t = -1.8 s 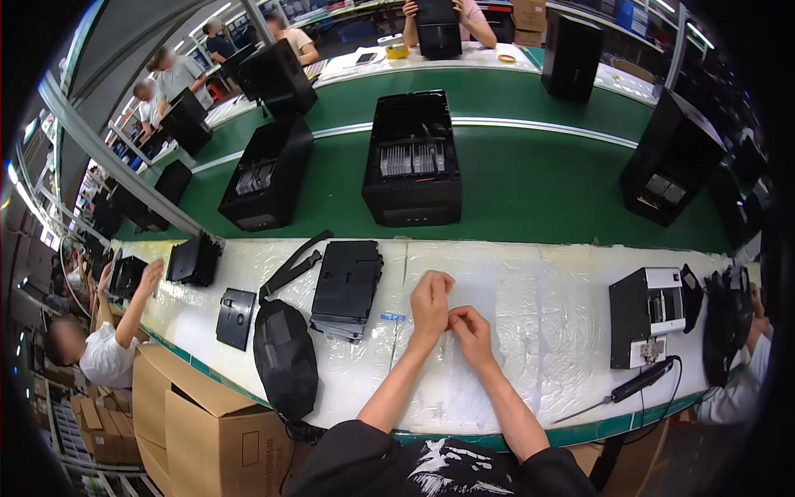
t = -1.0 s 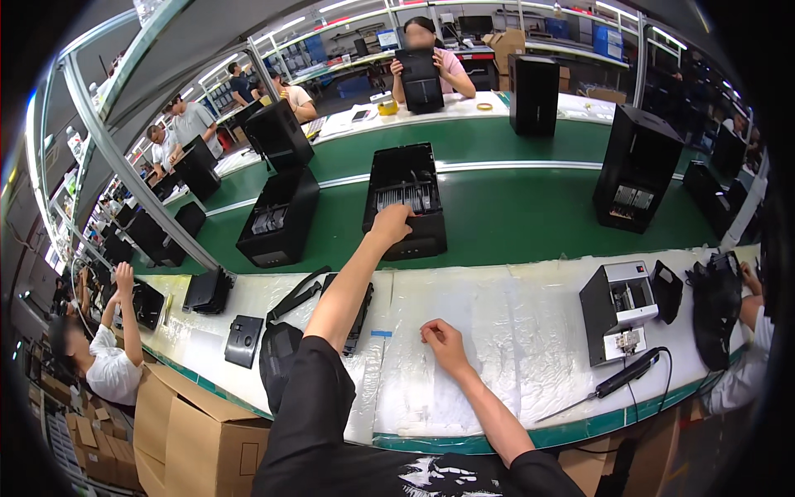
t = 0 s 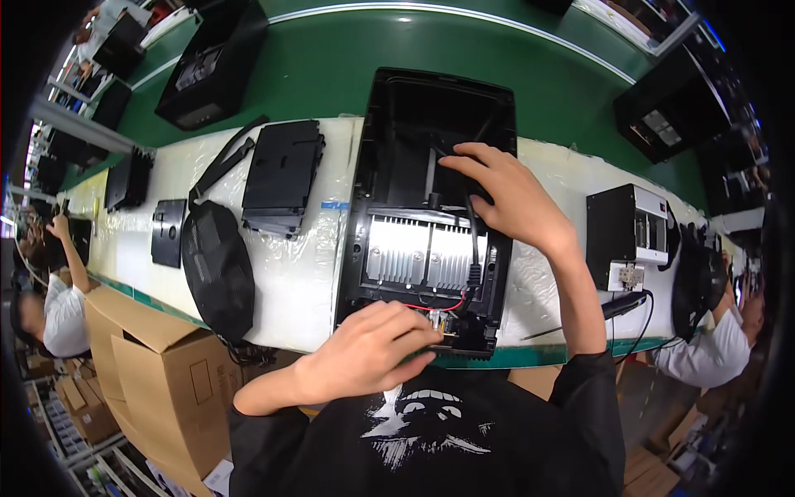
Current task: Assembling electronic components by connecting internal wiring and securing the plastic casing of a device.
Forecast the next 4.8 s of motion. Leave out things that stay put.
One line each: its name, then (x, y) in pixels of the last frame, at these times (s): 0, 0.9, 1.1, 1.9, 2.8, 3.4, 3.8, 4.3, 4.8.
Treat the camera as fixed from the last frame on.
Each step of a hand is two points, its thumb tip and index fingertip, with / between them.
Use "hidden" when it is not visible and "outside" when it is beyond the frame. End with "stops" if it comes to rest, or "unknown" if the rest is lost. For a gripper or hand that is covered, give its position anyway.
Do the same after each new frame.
black device casing with heat sinks: (430, 217) (429, 220) (431, 222) (424, 229) (422, 236) (426, 226) (441, 228) stops
black plastic divider panel: (282, 168) (282, 168) (282, 168) (282, 168) (282, 168) (282, 168) (282, 168) (290, 164) (469, 179)
black power cord: (472, 217) (554, 400) (525, 380) (518, 357) (523, 358) (506, 362) (516, 370) (534, 359) (534, 359)
left hand: (424, 353)/(437, 335) (477, 349)/(492, 330) (467, 342)/(488, 322) (450, 346)/(468, 330) (454, 351)/(473, 328) (457, 342)/(471, 326) (315, 255)/(313, 232) (312, 188)/(265, 146) (409, 271)/(435, 179)
right hand: (476, 190)/(453, 162) (566, 392)/(563, 378) (509, 380)/(523, 335) (496, 349)/(511, 356) (498, 352)/(513, 357) (495, 341)/(502, 344) (518, 339)/(528, 349) (541, 326)/(539, 321) (576, 261)/(574, 203)

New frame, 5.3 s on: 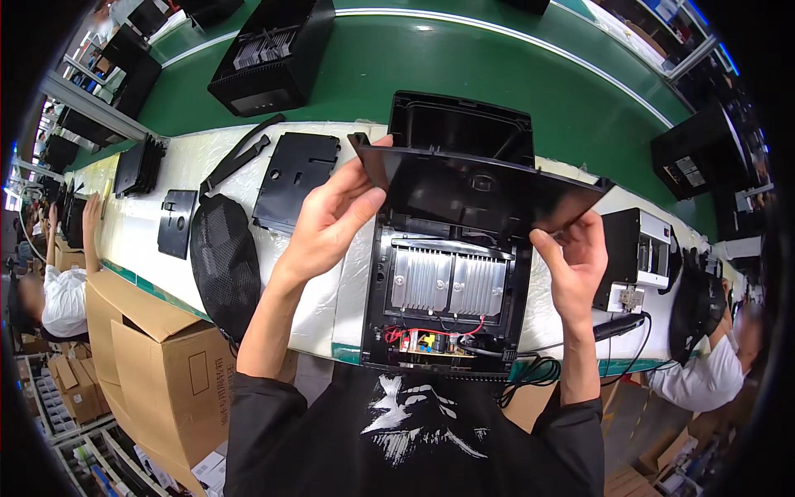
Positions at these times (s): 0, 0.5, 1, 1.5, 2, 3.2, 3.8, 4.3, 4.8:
black plastic divider panel: (478, 193) (463, 203) (458, 205) (454, 210) (476, 217) (479, 225) (482, 225) (473, 223) (468, 221)
black electric screwdriver: (617, 327) (617, 327) (617, 327) (617, 327) (617, 327) (602, 330) (648, 360) (692, 408) (719, 292)
left hand: (378, 194)/(387, 149) (368, 194)/(385, 169) (362, 196)/(378, 178) (361, 196)/(375, 176) (430, 223)/(459, 199) (437, 235)/(467, 215) (442, 240)/(468, 216) (436, 240)/(465, 217) (421, 214)/(451, 199)
right hand: (536, 238)/(557, 210) (520, 237)/(538, 215) (515, 227)/(528, 207) (511, 233)/(527, 209) (505, 233)/(522, 206) (636, 313)/(627, 328) (659, 351)/(659, 349) (697, 444)/(725, 404) (750, 303)/(744, 256)

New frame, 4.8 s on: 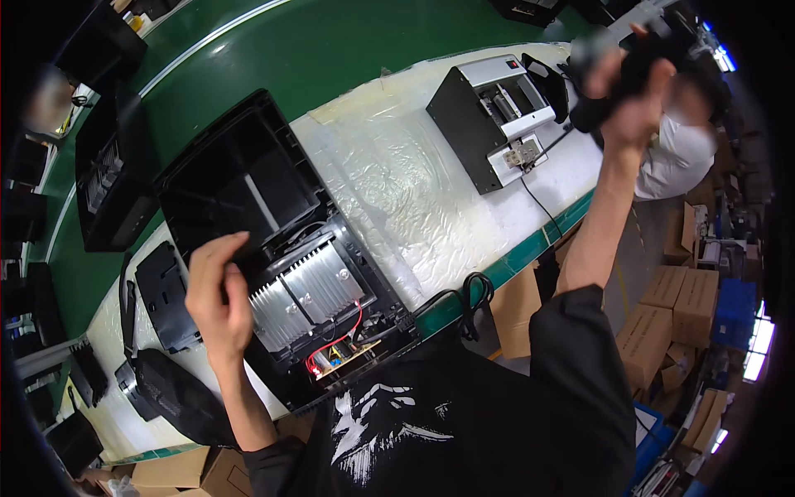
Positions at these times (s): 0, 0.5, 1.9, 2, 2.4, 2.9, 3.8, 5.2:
black device casing with heat sinks: (283, 252) (295, 258) (306, 244) (310, 244) (310, 246) (306, 241) (301, 238) (311, 233)
black plastic divider panel: (271, 239) (270, 238) (270, 212) (273, 210) (273, 208) (271, 209) (280, 206) (276, 205)
black electric screwdriver: (621, 84) (698, 205) (571, 358) (574, 351) (571, 348) (574, 343) (685, 226) (628, 456)
left hand: (229, 269)/(238, 238) (256, 344)/(202, 292) (256, 320)/(220, 270) (258, 321)/(223, 270) (260, 320)/(222, 268) (261, 317)/(225, 271) (256, 322)/(229, 298) (273, 299)/(264, 280)
right hand: (672, 73)/(625, 27) (754, 251)/(740, 188) (551, 432)/(545, 386) (562, 461)/(538, 362) (558, 447)/(541, 359) (562, 376)/(513, 376) (709, 294)/(712, 203) unknown

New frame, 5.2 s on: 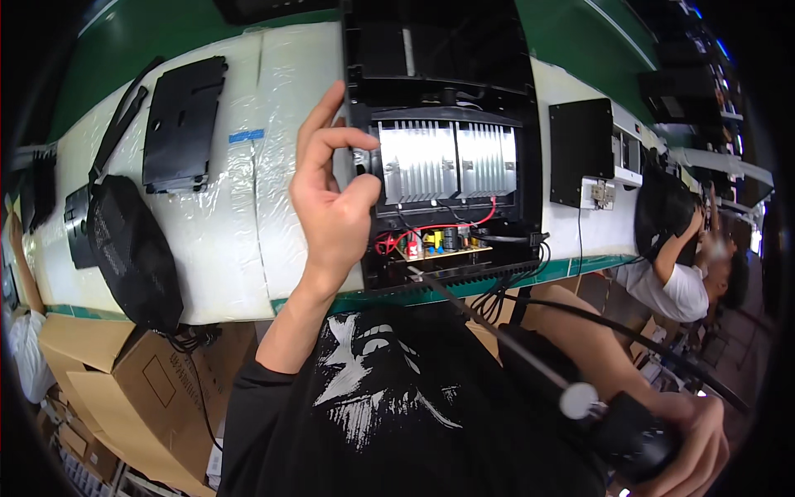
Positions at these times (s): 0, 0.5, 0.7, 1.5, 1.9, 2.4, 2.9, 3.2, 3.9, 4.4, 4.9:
black device casing with heat sinks: (441, 134) (428, 136) (425, 137) (419, 130) (415, 128) (437, 124) (451, 154) (453, 189) (464, 193) (409, 195) (403, 196)
black plastic divider panel: (441, 84) (423, 84) (420, 84) (415, 83) (413, 78) (439, 81) (461, 137) (447, 173) (472, 206) (419, 225) (418, 235)
black electric screwdriver: (646, 441) (538, 398) (531, 389) (491, 377) (475, 378) (662, 374) (668, 338) (673, 312) (690, 180) (714, 338) (691, 315)
black power cord: (503, 292) (503, 292) (503, 292) (503, 292) (503, 292) (503, 292) (335, 293) (300, 262) (236, 152) stops
left hand: (361, 176)/(373, 148) (365, 175)/(375, 149) (366, 176)/(375, 150) (373, 178)/(377, 153) (372, 176)/(375, 153) (358, 179)/(345, 89) (374, 48)/(455, 50) (464, 72)/(500, 109) (411, 188)/(452, 114) (339, 279)/(302, 192) (331, 282)/(293, 198)

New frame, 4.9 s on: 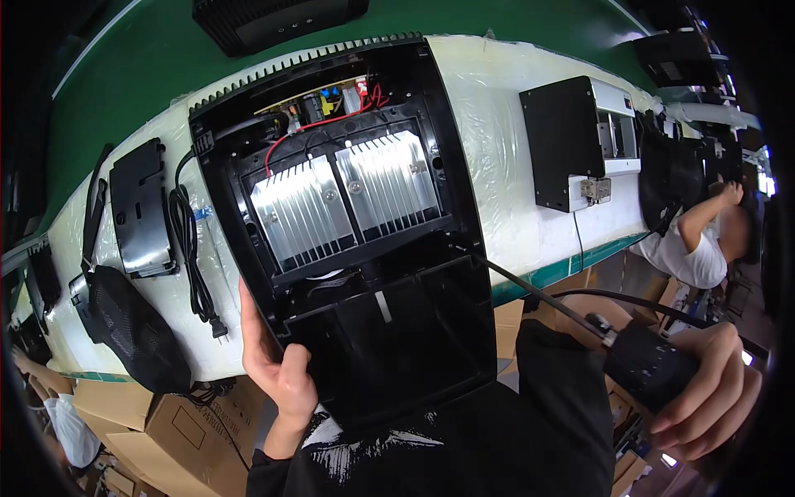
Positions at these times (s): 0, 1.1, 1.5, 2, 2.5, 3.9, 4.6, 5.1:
black device casing with heat sinks: (354, 248) (354, 241) (353, 245) (355, 241) (361, 240) (370, 240) (383, 225) (379, 225)
black plastic divider panel: (375, 288) (377, 294) (374, 294) (365, 277) (368, 264) (369, 252) (397, 259) (380, 259)
black electric screwdriver: (683, 391) (608, 344) (604, 344) (644, 361) (712, 373) (736, 305) (645, 356) (365, 449)
left hand: (292, 352)/(242, 279) (292, 356)/(240, 277) (294, 354)/(242, 273) (294, 337)/(244, 257) (318, 351)/(251, 284) (306, 344)/(264, 255) (326, 332)/(292, 245) (327, 330)/(285, 248)
right hand: (675, 453)/(691, 442) (565, 431)/(707, 362) (616, 424)/(684, 362) (678, 389)/(673, 366) unknown

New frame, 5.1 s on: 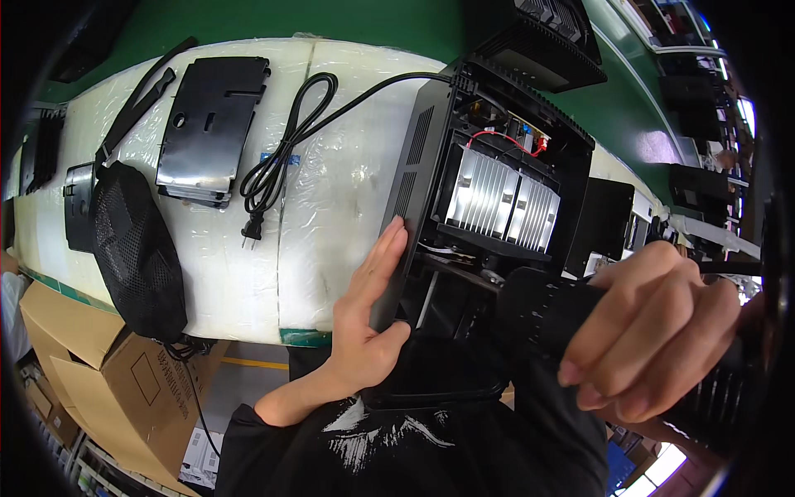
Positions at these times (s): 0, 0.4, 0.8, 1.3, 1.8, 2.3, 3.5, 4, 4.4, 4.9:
black device casing with heat sinks: (478, 242) (470, 241) (453, 239) (442, 246) (440, 248) (479, 250) (481, 205) (483, 209) (483, 213) (483, 217)
black plastic divider panel: (466, 270) (449, 272) (448, 276) (458, 276) (467, 275) (477, 275) (482, 204) (485, 207) stops
black electric screwdriver: (627, 348) (592, 371) (535, 404) (519, 388) (525, 412) (679, 418) (701, 282) (689, 316) (673, 353) (634, 414)
left hand: (394, 319)/(403, 230) (402, 319)/(406, 234) (403, 317)/(411, 230) (403, 320)/(417, 232) (404, 315)/(413, 227) (394, 329)/(410, 255) (388, 266)/(396, 170) (393, 265)/(407, 176) unknown
right hand: (584, 424)/(635, 416) (504, 379)/(542, 363) (564, 426)/(506, 418) (618, 439)/(556, 425) (551, 462)/(566, 453) (666, 494)/(711, 435) (733, 289)/(716, 264) unknown

